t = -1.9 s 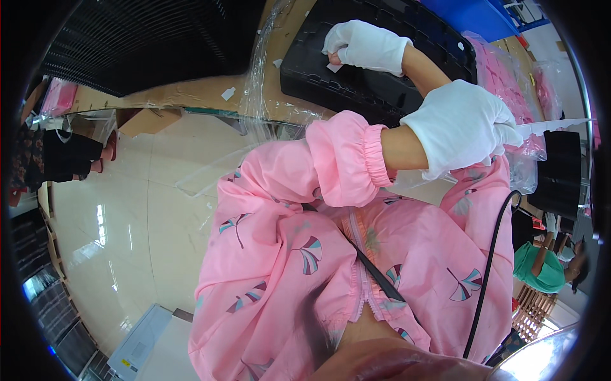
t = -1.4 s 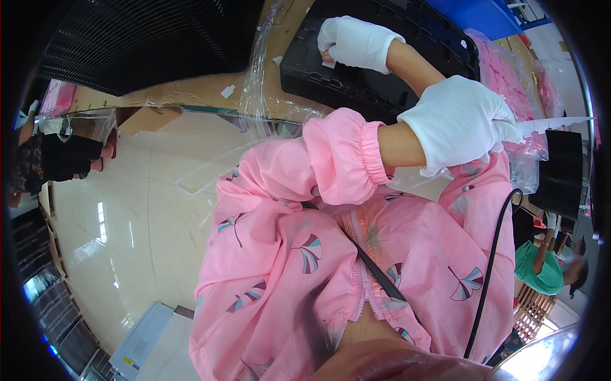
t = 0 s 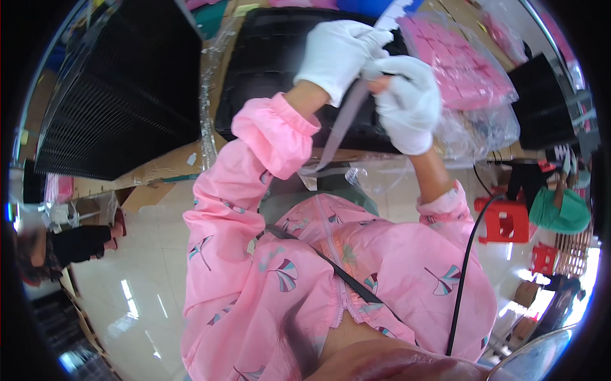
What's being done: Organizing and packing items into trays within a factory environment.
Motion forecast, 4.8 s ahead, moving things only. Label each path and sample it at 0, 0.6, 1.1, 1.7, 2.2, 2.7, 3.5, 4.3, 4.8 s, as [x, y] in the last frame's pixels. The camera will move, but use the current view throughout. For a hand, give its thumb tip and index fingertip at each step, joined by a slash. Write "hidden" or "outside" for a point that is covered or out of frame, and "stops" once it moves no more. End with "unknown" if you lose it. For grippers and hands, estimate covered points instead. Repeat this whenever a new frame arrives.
long white adhesive tab strip: [385, 24] [470, 52] [465, 72] [450, 50] [456, 55] [462, 68] [453, 54] [484, 99] [484, 99]
small white adhesive tab: hidden [286, 18] [278, 24] [277, 24] [275, 24] [278, 18] [276, 24] hidden hidden
left hand: [388, 37]/[384, 38] [367, 108]/[373, 102] [356, 115]/[365, 109] [355, 118]/[364, 110] [359, 118]/[365, 112] [358, 121]/[367, 114] [360, 126]/[367, 118] [234, 125]/[242, 119] [228, 132]/[238, 125]
right hand: [375, 82]/[379, 80] [284, 13]/[281, 15] [279, 21]/[276, 24] [278, 19]/[276, 23] [278, 19]/[277, 24] [279, 14]/[275, 16] [276, 20]/[280, 3] [266, 93]/[264, 94] [264, 96]/[268, 96]

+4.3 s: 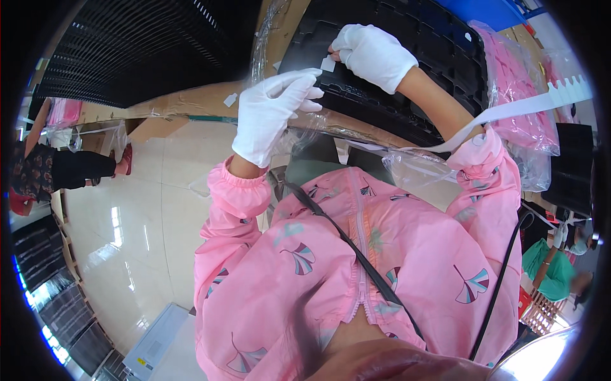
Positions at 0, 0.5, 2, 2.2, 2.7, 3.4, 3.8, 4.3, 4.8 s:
left hand: [307, 77]/[313, 72] [297, 82]/[307, 78] [350, 88]/[355, 74] [390, 91]/[396, 77] [425, 85]/[428, 75] [421, 87]/[427, 78] [422, 87]/[425, 77] [441, 91]/[446, 84] unknown
right hand: [341, 53]/[337, 52] [339, 55]/[340, 56] [374, 91]/[368, 86] [442, 86]/[440, 76] [469, 121]/[465, 116] [459, 123]/[466, 122] [462, 129]/[464, 125] [465, 132]/[464, 130] [463, 132]/[461, 130]

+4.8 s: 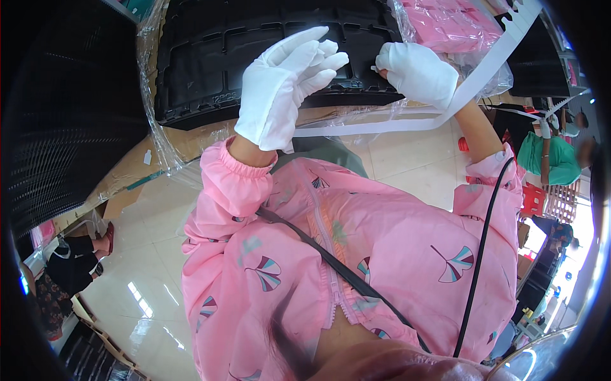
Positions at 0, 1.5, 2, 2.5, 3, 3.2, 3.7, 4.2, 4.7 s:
right hand: [386, 70]/[383, 69] outside outside outside outside outside [334, 3]/[331, 2] outside outside

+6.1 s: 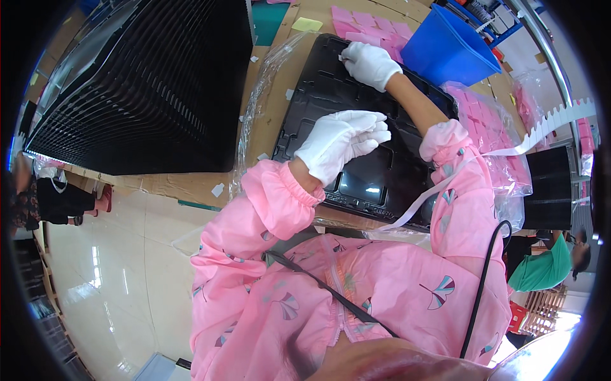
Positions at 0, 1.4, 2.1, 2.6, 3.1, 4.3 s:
pink foam sheet with cross cutouts: hidden [484, 152] [470, 144] [501, 131] [464, 95] [381, 106]
left hand: [371, 118]/[378, 116] [456, 26]/[446, 13] [487, 83]/[481, 76] [511, 117]/[489, 102] [470, 98]/[448, 79] [306, 84]/[298, 65]
right hand: [347, 61]/[343, 59] [485, 133]/[481, 130] [473, 124]/[471, 121] [526, 121]/[526, 119] [474, 71]/[471, 73] [437, 148]/[433, 131]

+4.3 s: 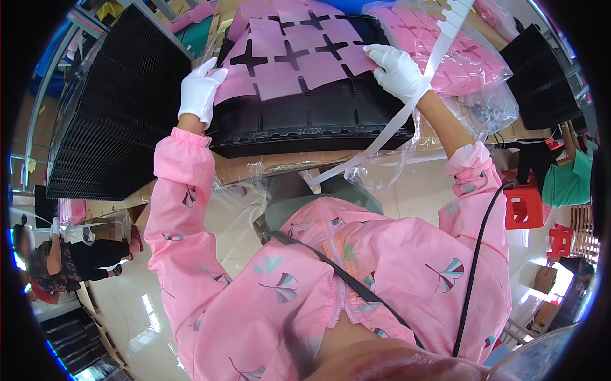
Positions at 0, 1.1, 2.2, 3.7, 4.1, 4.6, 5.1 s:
pink foam sheet with cross cutouts: [294, 52] [304, 64] stops
left hand: [226, 68]/[218, 57] [233, 90]/[224, 74] [235, 94]/[225, 77] [247, 29]/[227, 20] [237, 22]/[226, 11] [273, 48]/[256, 33] [277, 54]/[254, 34]
right hand: [379, 67]/[367, 53] [401, 107]/[391, 98] [397, 110]/[389, 104] [361, 33]/[353, 26] [358, 31]/[353, 25] [342, 38]/[353, 34] [342, 46]/[360, 39]

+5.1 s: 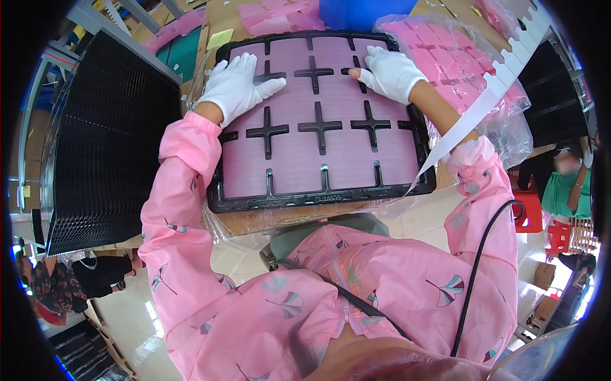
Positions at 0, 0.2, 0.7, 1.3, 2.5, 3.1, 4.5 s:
left hand: [279, 83]/[249, 54] [277, 71]/[251, 46] [278, 73]/[250, 48] [265, 78]/[249, 53] [284, 215]/[253, 155] [268, 228]/[248, 169] [273, 70]/[247, 48]
right hand: [354, 71]/[373, 60] [346, 61]/[359, 45] [347, 62]/[365, 52] [353, 56]/[367, 51] [396, 183]/[391, 155] [396, 195]/[397, 170] [372, 53]/[373, 49]

